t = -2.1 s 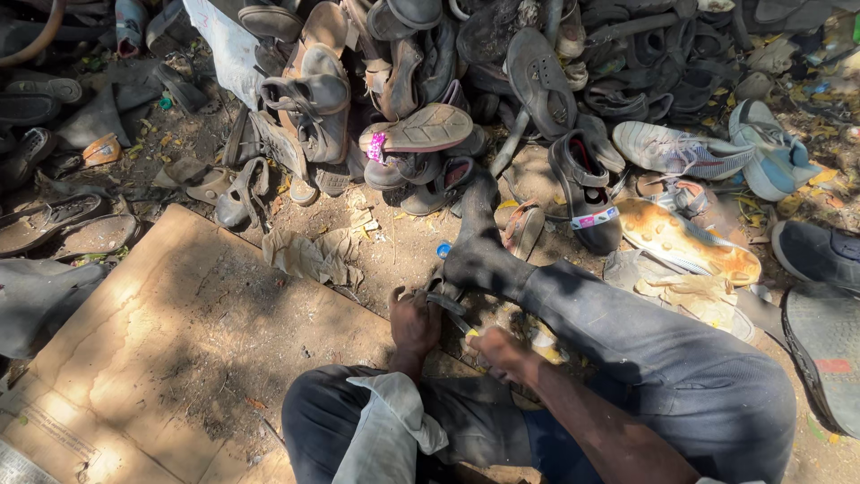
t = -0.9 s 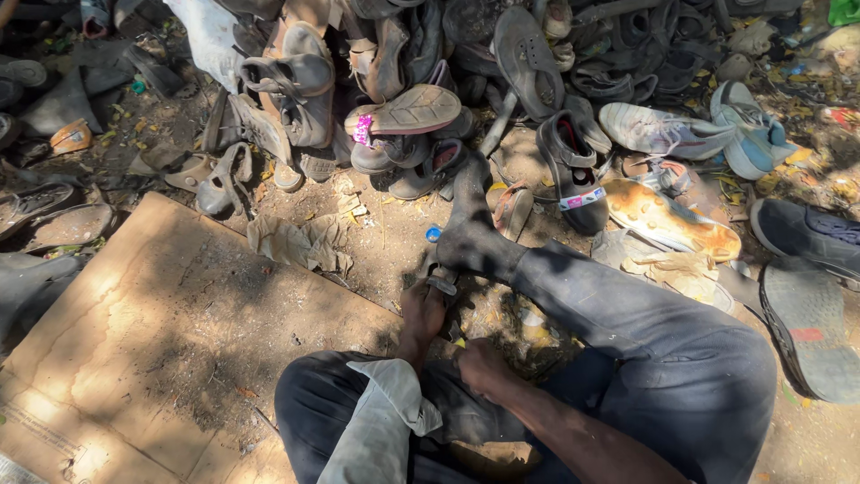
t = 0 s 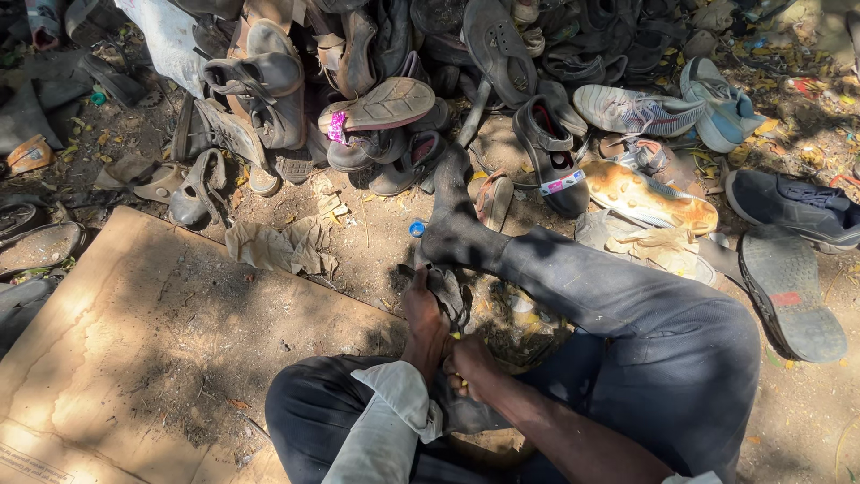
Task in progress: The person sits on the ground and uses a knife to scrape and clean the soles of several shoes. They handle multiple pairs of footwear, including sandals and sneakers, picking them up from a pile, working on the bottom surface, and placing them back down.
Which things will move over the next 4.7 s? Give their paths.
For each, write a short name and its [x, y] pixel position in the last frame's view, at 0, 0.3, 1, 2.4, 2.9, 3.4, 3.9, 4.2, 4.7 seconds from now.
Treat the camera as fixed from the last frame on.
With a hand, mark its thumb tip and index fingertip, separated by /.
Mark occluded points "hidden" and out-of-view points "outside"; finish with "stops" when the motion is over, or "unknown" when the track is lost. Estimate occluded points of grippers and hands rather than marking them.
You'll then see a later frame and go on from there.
yellow-handled knife: [456, 335] [458, 349] [464, 347] [462, 295] [455, 294] [445, 298] [448, 320] [444, 297] [443, 299]
worn dark grey sandal: [445, 290] [451, 292] [454, 292] [436, 277] [424, 274] [415, 273] [413, 272] [413, 263] [402, 259]
left hand: [422, 267]/[433, 273] [413, 262]/[428, 264] [419, 266]/[433, 264] [446, 295]/[442, 285] [447, 286]/[439, 283] [430, 271]/[427, 278] [420, 263]/[417, 270] [417, 258]/[417, 265] [407, 254]/[413, 264]
right hand: [454, 347]/[447, 355] [450, 356]/[444, 371] [458, 353]/[454, 363] [457, 301]/[465, 309] [451, 303]/[457, 306] [445, 315]/[448, 312] [448, 334]/[459, 338] [446, 308]/[453, 308] [446, 312]/[457, 318]

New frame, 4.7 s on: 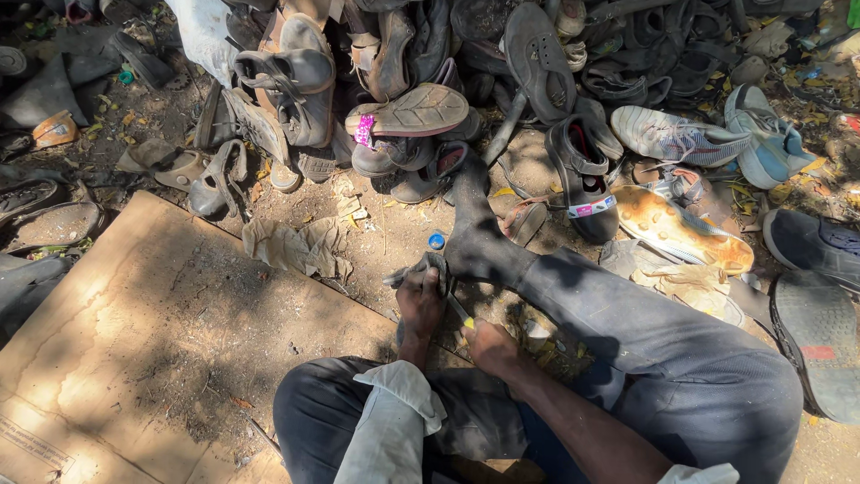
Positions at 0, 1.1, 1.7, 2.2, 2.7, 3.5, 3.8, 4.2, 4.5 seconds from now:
yellow-handled knife: [464, 317] [460, 326] [469, 340] [467, 319] [471, 341] [478, 381] [467, 385] [472, 361] [479, 368]
worn dark grey sandal: [427, 276] [432, 284] [436, 286] [438, 284] [443, 291] [454, 302] [451, 306] [459, 311] [436, 307]
left hand: [432, 271]/[437, 281] [422, 273]/[430, 283] [446, 318]/[439, 313] [462, 317]/[456, 306] [462, 314]/[456, 307] [465, 305]/[468, 310] [457, 311]/[470, 300] [454, 305]/[471, 300] [457, 322]/[450, 322]
right hand: [466, 331]/[477, 338] [459, 339]/[475, 348] [473, 350]/[481, 353] [472, 322]/[479, 328] [472, 348]/[486, 368] [475, 396]/[478, 404] [465, 386]/[466, 401] [471, 355]/[469, 376] [476, 379]/[479, 383]

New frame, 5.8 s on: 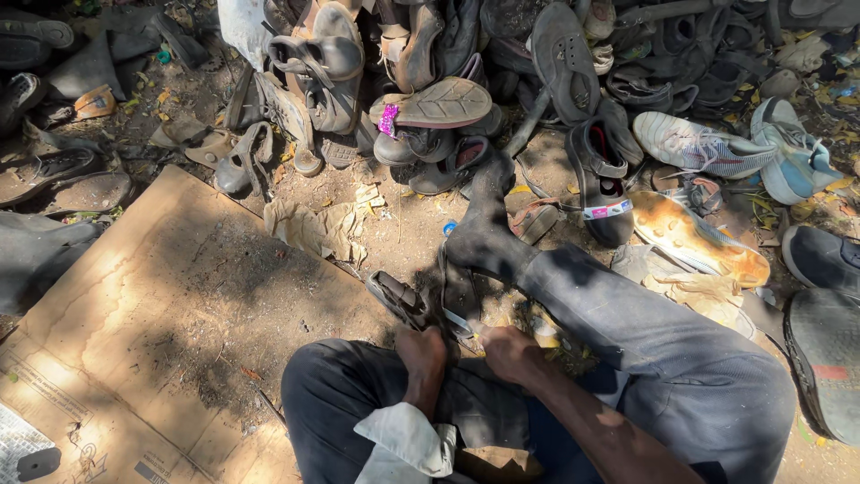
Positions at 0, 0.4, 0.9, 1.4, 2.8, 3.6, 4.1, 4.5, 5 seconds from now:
yellow-handled knife: [464, 325] [469, 336] [497, 332] [478, 308] hidden [482, 293] [467, 321] [472, 297] [504, 300]
worn dark grey sandal: [410, 304] [413, 328] [435, 288] [439, 278] hidden hidden hidden hidden hidden
pink flat shoe with tan sole: [434, 106] [434, 106] [434, 106] [434, 106] [434, 106] [434, 106] [438, 106] [414, 165] [433, 278]
left hand: [429, 326]/[422, 319] [427, 349]/[425, 344] [450, 305]/[443, 297] [465, 292]/[439, 283] [518, 301]/[510, 283] [13, 156]/[49, 132] [457, 122]/[450, 91] [420, 170]/[418, 151] [415, 240]/[405, 240]
right hand: [492, 347]/[496, 345] [487, 353]/[473, 342] [515, 346]/[508, 334] [488, 319]/[483, 299] [492, 336]/[495, 321] [486, 316]/[499, 291] [478, 317]/[477, 303] [478, 314]/[482, 294] [509, 322]/[516, 307]

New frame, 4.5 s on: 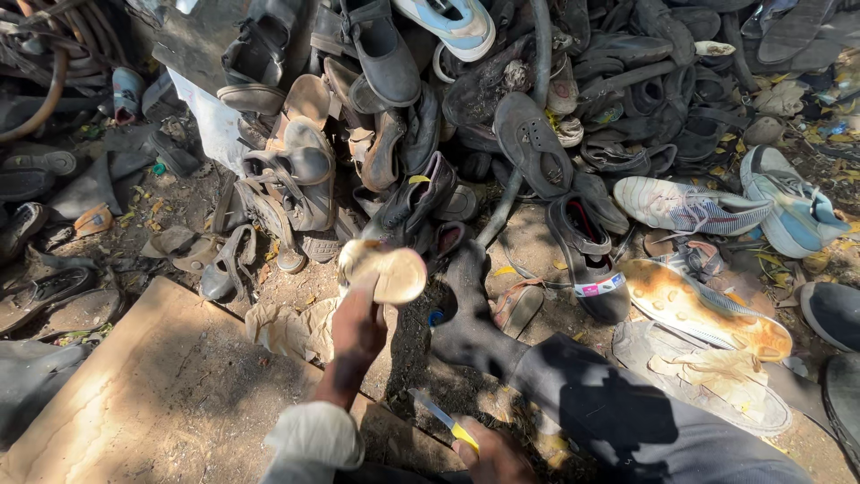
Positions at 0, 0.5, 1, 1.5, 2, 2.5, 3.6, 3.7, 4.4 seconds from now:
yellow-handled knife: [450, 423] [489, 421] [480, 454] [477, 450] [454, 450] [446, 449] outside outside outside
pink flat shoe with tan sole: [383, 273] [413, 394] [412, 415] [435, 404] [433, 424] [429, 419] [422, 433] [426, 446] [434, 435]
left hand: [378, 293]/[375, 274] [384, 360]/[376, 357] [445, 455]/[431, 431] [430, 438]/[427, 422] [429, 457]/[439, 437] [429, 462]/[429, 453] [395, 442]/[404, 446] [409, 464]/[413, 455] outside
right hand: [457, 448]/[462, 417] [496, 450]/[504, 428] [482, 482]/[496, 454] [493, 476]/[494, 449] [458, 468]/[466, 461] [449, 481]/[459, 467] outside outside outside

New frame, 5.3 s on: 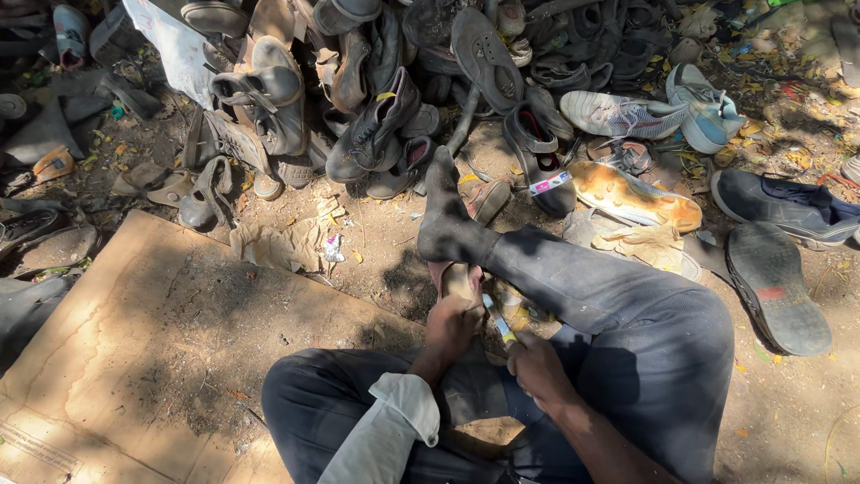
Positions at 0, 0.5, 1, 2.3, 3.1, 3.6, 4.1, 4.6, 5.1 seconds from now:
yellow-handled knife: [500, 324] [484, 336] [479, 370] [486, 361] [456, 298] [440, 315] [435, 319] [450, 308] [457, 312]
pink flat shoe with tan sole: [457, 286] [452, 287] [455, 293] [456, 304] [389, 276] [370, 273] [366, 265] [392, 288] [400, 289]
left hand: [476, 306]/[472, 309] [481, 308]/[472, 312] [474, 294]/[478, 282] [478, 346]/[484, 331] [436, 272]/[436, 277] [400, 269]/[410, 271] [381, 260]/[388, 259] [421, 291]/[417, 284] [426, 298]/[431, 287]
right hand: [512, 345]/[501, 348] [484, 353]/[487, 356] [473, 376]/[475, 384] [478, 370]/[475, 369] [455, 311]/[465, 318] [443, 329]/[454, 334] [440, 341]/[451, 342] [453, 330]/[461, 324] [459, 325]/[466, 331]

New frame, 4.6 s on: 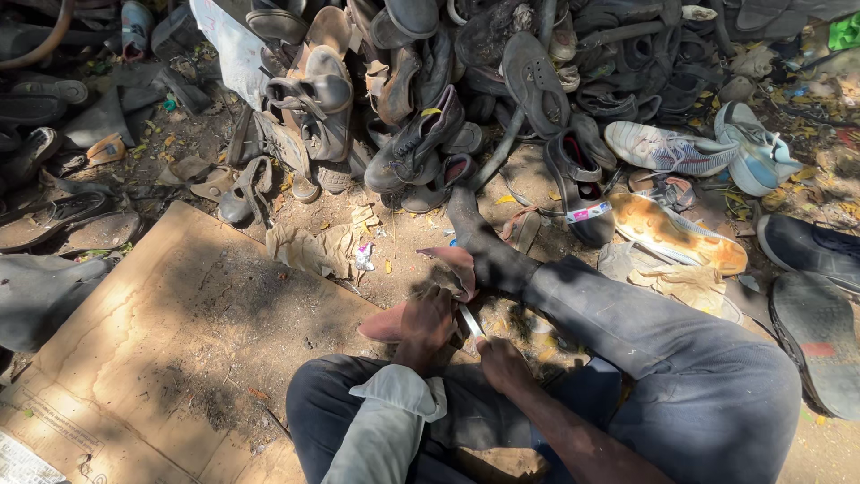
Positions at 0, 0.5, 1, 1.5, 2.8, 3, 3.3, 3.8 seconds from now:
yellow-handled knife: [474, 328] [482, 333] [469, 317] [453, 345] [495, 333] [488, 339] [474, 335] [473, 346]
pink flat shoe with tan sole: [419, 302] [427, 304] [426, 304] [412, 316] [447, 303] stops
left hand: [448, 309]/[445, 301] [453, 317]/[458, 306] [451, 300]/[452, 301] [434, 292]/[433, 293] [483, 323]/[471, 316] [479, 315]/[471, 309] [471, 315]/[465, 315] [470, 306]/[462, 309]
right hand: [476, 352]/[485, 346] [484, 348]/[490, 354] [463, 320]/[470, 337] [448, 351]/[452, 367] [497, 351]/[494, 357] [495, 355]/[493, 367] [471, 340]/[480, 362] [473, 354]/[472, 375]

